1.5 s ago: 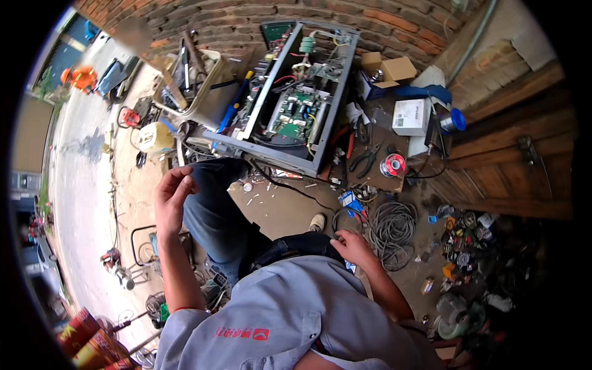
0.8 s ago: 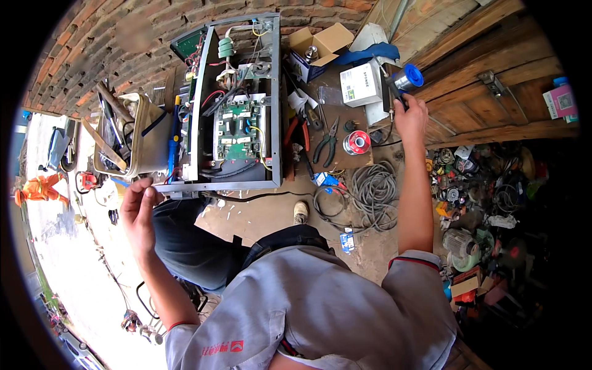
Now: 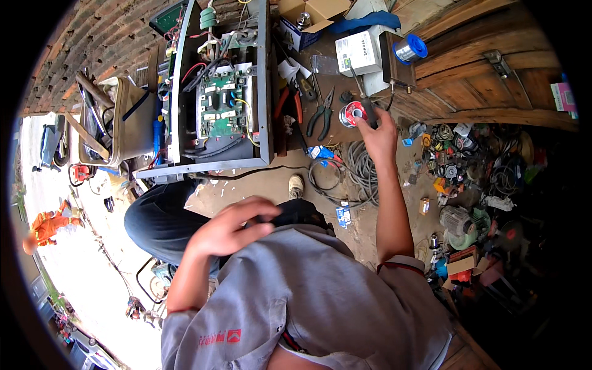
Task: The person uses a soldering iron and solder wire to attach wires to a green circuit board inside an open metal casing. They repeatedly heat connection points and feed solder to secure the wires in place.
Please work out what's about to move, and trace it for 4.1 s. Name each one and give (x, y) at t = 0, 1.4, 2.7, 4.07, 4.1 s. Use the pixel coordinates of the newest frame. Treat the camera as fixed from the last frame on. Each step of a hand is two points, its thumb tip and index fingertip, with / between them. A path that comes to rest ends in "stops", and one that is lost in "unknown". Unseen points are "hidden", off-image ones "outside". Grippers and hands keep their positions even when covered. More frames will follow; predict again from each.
black-handled soldering iron: (366, 105) (351, 99) (262, 125) (288, 89) (289, 89)
thin silver solder wire: hidden (142, 255) (251, 175) (183, 140) (183, 140)
left hand: (271, 231)/(278, 212) (134, 258)/(133, 249) (247, 183)/(247, 181) (177, 144)/(175, 143) (177, 144)/(175, 145)
right hand: (358, 119)/(374, 109) (341, 112)/(364, 102) (251, 188)/(254, 162) (307, 166)/(292, 136) (305, 168)/(292, 137)

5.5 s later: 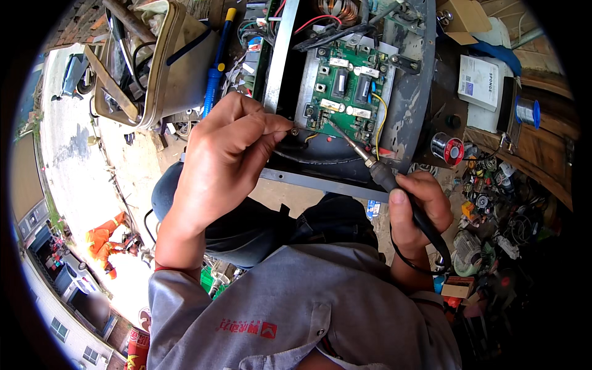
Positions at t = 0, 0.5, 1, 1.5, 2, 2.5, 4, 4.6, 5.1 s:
thin silver solder wire: (294, 129) (302, 129) (308, 125) (308, 124) (308, 125) (308, 125) (310, 127) (311, 126) (292, 115)
left hand: (270, 136)/(282, 124) (272, 137)/(290, 124) (286, 135)/(296, 110) (285, 135)/(294, 113) (285, 134)/(295, 114) (286, 135)/(295, 116) (288, 135)/(296, 116) (291, 133)/(297, 116) (279, 122)/(278, 106)

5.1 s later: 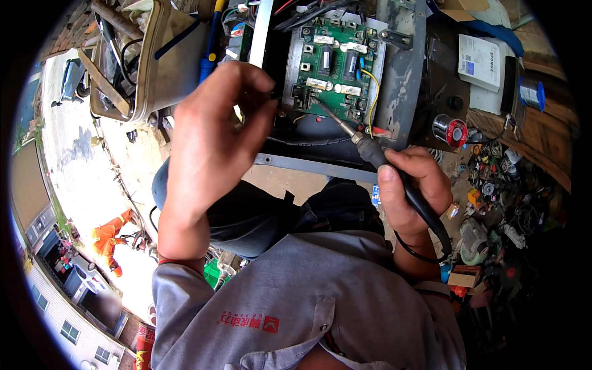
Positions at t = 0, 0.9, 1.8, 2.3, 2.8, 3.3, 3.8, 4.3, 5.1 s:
black-handled soldering iron: (370, 151) (372, 151) (506, 127) (505, 123) (508, 145) (446, 167) (371, 162) (365, 158) (364, 155)
thin silver solder wire: (277, 96) (273, 87) (241, 74) (234, 78) (223, 82) (270, 100) (279, 104) (283, 102) (286, 101)
left hand: (264, 104)/(261, 88) (262, 93)/(259, 76) (225, 75)/(229, 63) (219, 77)/(221, 76) (215, 86)/(213, 82) (258, 103)/(249, 108) (268, 110)/(258, 114) (271, 108)/(259, 112) (271, 105)/(262, 109)
right hand: (376, 167)/(392, 153) (378, 168)/(393, 153) (499, 119)/(511, 125) (505, 123)/(510, 125) (515, 144)/(521, 143) (440, 217)/(464, 167) (371, 184)/(386, 166) (368, 178)/(381, 159) (367, 173)/(379, 157)

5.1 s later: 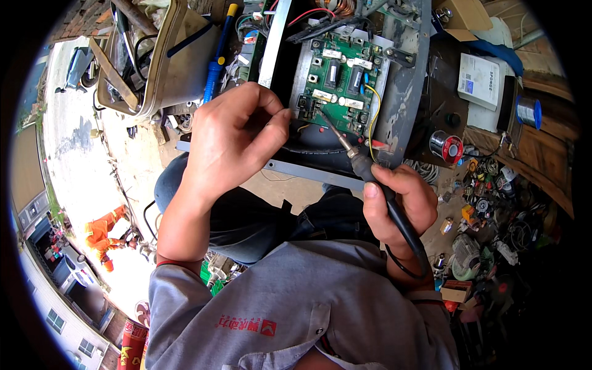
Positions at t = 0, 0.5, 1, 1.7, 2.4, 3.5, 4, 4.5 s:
left hand: (278, 113)/(269, 116) (281, 113)/(271, 115) (283, 112)/(270, 114) (279, 109)/(268, 113) (286, 110)/(274, 111) (285, 104)/(274, 108) stops

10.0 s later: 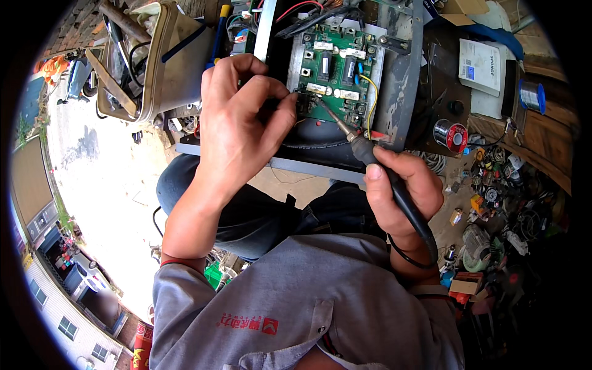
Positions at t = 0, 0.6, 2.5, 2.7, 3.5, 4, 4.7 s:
thin silver solder wire: (297, 94) (298, 94) (298, 93) (297, 93) (297, 93) (259, 82) (293, 98)
left hand: (285, 101)/(280, 91) (285, 101)/(281, 92) (286, 100)/(281, 92) (285, 99)/(278, 93) (284, 98)/(275, 91) (255, 89)/(254, 83) (282, 106)/(276, 98)

